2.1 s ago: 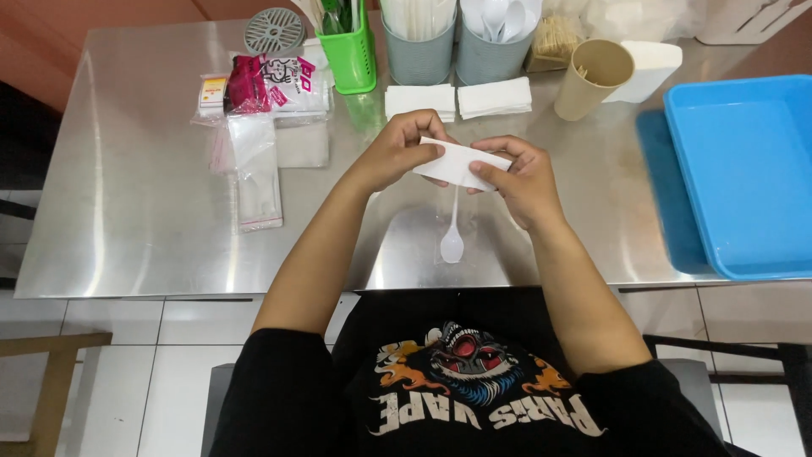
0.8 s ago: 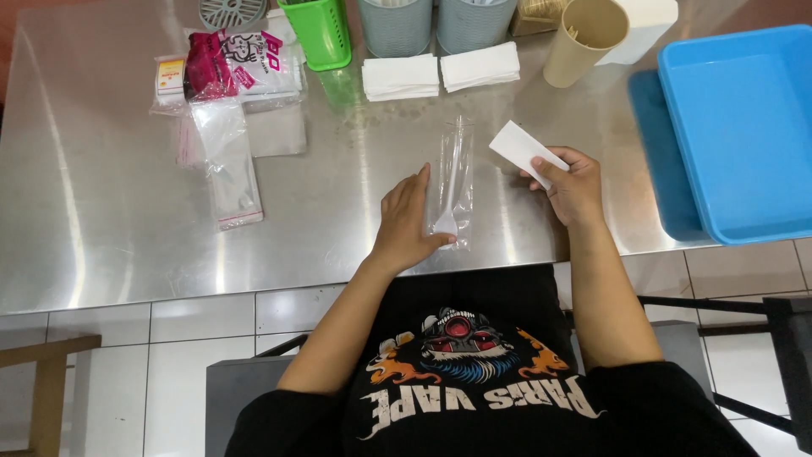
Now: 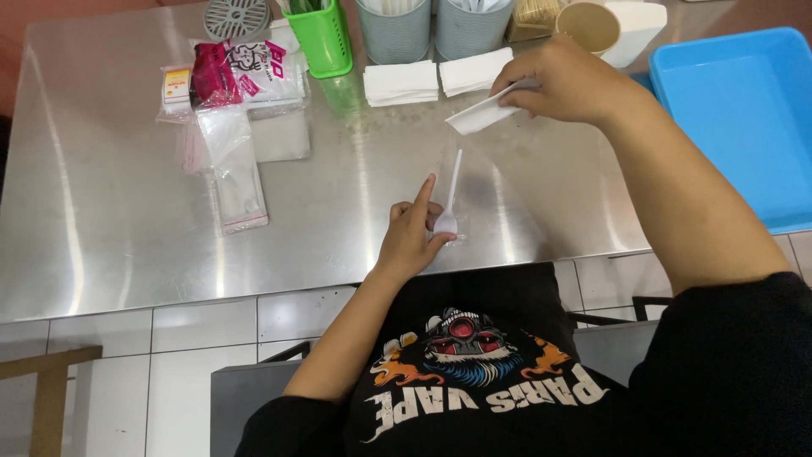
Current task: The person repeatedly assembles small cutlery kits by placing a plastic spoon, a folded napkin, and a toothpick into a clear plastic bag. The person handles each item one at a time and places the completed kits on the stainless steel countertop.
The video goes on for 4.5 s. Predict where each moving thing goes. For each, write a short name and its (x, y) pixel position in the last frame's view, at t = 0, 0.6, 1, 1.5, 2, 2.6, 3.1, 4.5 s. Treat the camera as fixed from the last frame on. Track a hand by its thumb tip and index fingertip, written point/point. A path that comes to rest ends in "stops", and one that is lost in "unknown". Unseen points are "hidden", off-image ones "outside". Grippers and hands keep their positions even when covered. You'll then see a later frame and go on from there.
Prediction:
folded white napkin: (490, 110) (486, 134) (488, 118) (493, 113) (498, 84) (479, 120) (468, 138) (466, 152)
clear plastic bag with white spoon: (454, 187) (466, 184) (472, 178) (476, 152) (460, 128) (458, 134) (459, 144) (466, 154)
left hand: (455, 238)/(431, 180) (455, 239)/(438, 188) (454, 235)/(423, 170) (436, 201)/(409, 147) (391, 169)/(407, 186) (387, 166)/(408, 171) (387, 167)/(408, 181) (456, 171)/(450, 157)
right hand: (505, 100)/(497, 100) (501, 101)/(496, 122) (493, 108)/(497, 103) (494, 104)/(501, 92) (519, 70)/(512, 64) (508, 90)/(508, 72) (504, 112)/(502, 96) (454, 192)/(467, 172)

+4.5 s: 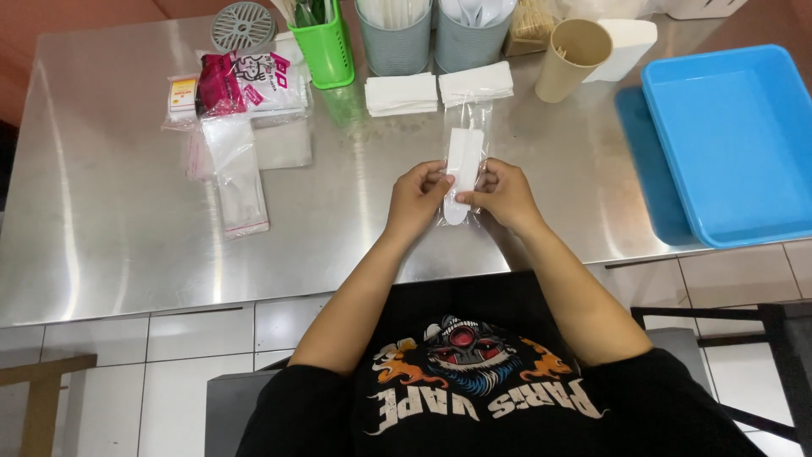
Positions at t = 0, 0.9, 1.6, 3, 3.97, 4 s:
folded white napkin: (464, 160) (459, 193) stops
clear plastic bag with white spoon: (464, 163) (475, 189) stops
tan cup of toothpicks: (572, 60) (572, 60) (582, 48) (590, 52) (580, 58) (580, 58)
left hand: (454, 179)/(449, 165) (441, 195)/(442, 180) (430, 187)/(430, 169) (519, 86)/(528, 85) (531, 89)/(538, 86) (529, 89)/(537, 86)
right hand: (453, 199)/(465, 180) (485, 197)/(486, 171) (538, 78)/(593, 60) (535, 82)/(583, 50) (544, 76)/(585, 52) (543, 76)/(585, 51)

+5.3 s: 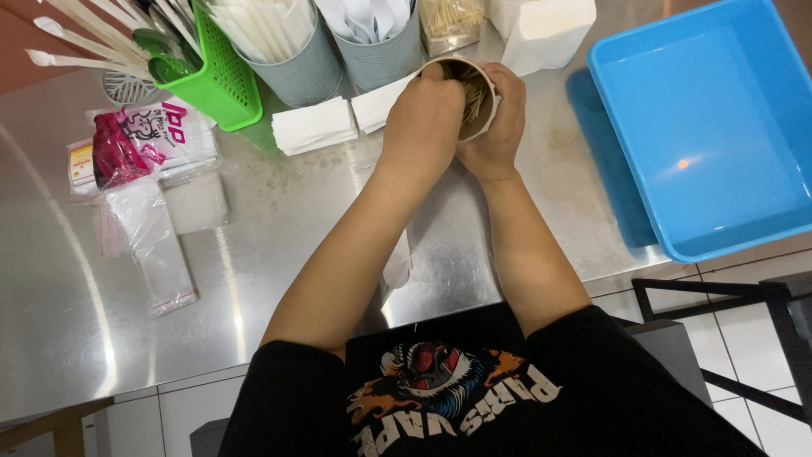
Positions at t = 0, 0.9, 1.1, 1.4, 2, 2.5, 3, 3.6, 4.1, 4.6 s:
clear plastic bag with white spoon: (400, 259) (400, 259) (400, 259) (400, 259) (400, 259) (376, 235) (369, 229) (380, 232) (376, 231) (370, 231)
tan cup of toothpicks: (464, 102) (482, 70) stops
wooden toothpick: hidden (416, 99) (404, 104) (362, 130) (354, 204) (394, 215) (425, 218) (360, 255) (365, 254) (357, 252)
left hand: (428, 117)/(444, 113) (394, 112)/(403, 114) (379, 130)/(387, 128) (346, 167)/(356, 166) (335, 242)/(351, 234) (393, 282)/(341, 221) (394, 290)/(331, 226) (384, 283)/(329, 227) (378, 280)/(360, 242) (370, 285)/(367, 255)
right hand: (439, 109)/(483, 75) (455, 102)/(513, 58) (458, 104)/(513, 63) (468, 87)/(539, 62) (344, 207)/(348, 218) (386, 211)/(397, 217) (415, 218)/(422, 219) (353, 252)/(355, 247) (360, 244)/(362, 246) (342, 232)/(352, 239)

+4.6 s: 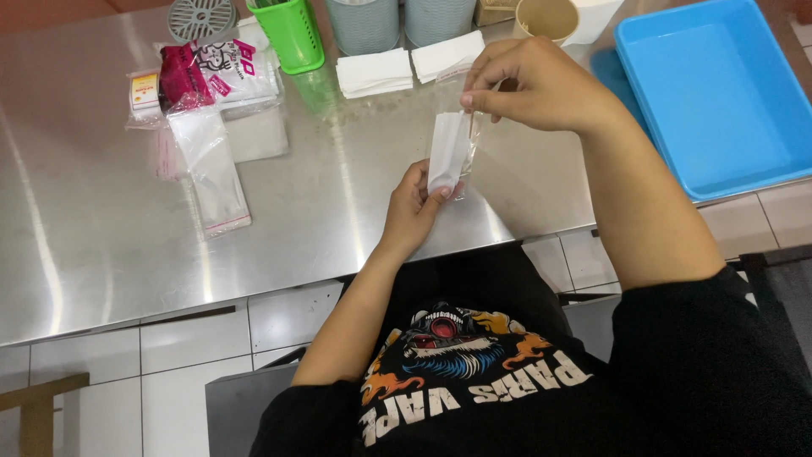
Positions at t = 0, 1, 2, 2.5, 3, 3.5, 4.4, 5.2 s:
folded white napkin: (448, 149) (448, 141) (374, 21) outside hidden hidden hidden hidden
clear plastic bag with white spoon: (452, 138) (450, 134) (373, 15) outside outside hidden hidden hidden
left hand: (449, 187)/(444, 164) (448, 184)/(447, 164) (371, 46)/(341, 3) (367, 33)/outside (358, 31)/outside (344, 111)/(333, 84) (368, 210)/(357, 191) (372, 196)/(364, 177)
right hand: (464, 101)/(468, 112) (451, 116)/(450, 74) unknown

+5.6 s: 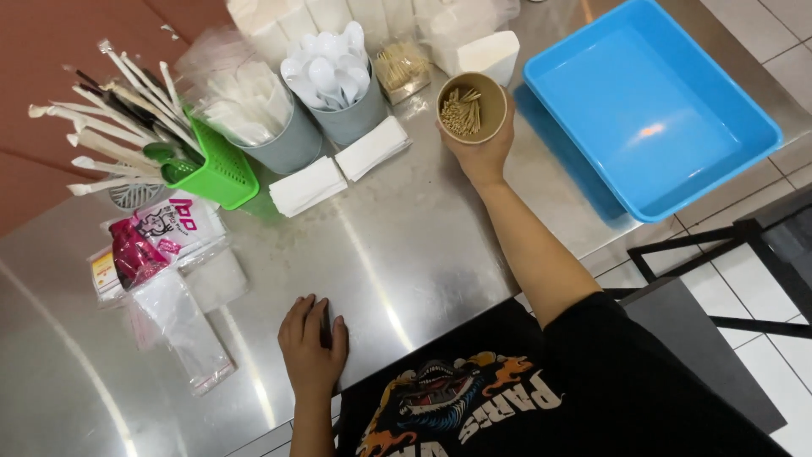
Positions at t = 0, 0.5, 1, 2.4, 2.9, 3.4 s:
tan cup of toothpicks: (472, 109) (493, 120) (491, 116) (429, 95) stops
left hand: (337, 320)/(325, 301) (339, 320)/(326, 302) (340, 318)/(327, 300) (236, 359)/(222, 356) (220, 378)/(213, 368) (229, 328)/(210, 342)
right hand: (438, 124)/(496, 85) (458, 127)/(519, 96) (456, 130)/(516, 95) (386, 198)/(408, 185) (271, 370)/(258, 350) (229, 292)/(229, 290)

